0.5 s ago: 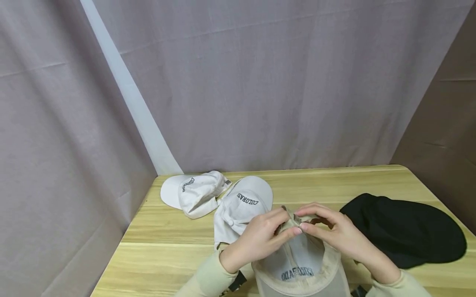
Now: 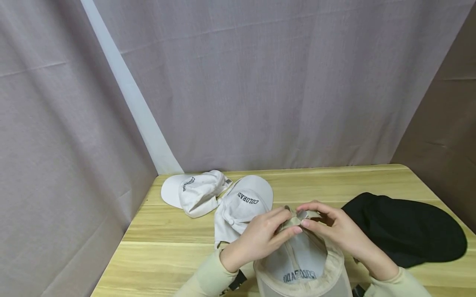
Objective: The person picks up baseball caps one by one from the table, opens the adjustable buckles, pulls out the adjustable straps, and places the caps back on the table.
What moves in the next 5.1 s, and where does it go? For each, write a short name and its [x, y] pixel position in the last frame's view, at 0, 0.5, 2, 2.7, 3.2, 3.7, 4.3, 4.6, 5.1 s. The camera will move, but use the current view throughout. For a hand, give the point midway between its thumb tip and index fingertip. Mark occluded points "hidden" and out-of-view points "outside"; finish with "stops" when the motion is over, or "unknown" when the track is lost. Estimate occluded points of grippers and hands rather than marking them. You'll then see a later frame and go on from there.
beige baseball cap: [301, 261] [301, 261] [292, 264] [291, 265] [291, 264] [291, 266] [296, 264] stops
left hand: [304, 227] [303, 226] [296, 230] [287, 228] [301, 229] [294, 228] [266, 212] [271, 217] [277, 227]
right hand: [308, 214] [308, 218] [305, 222] [310, 223] [302, 222] [305, 223] [323, 217] [319, 220] [323, 232]

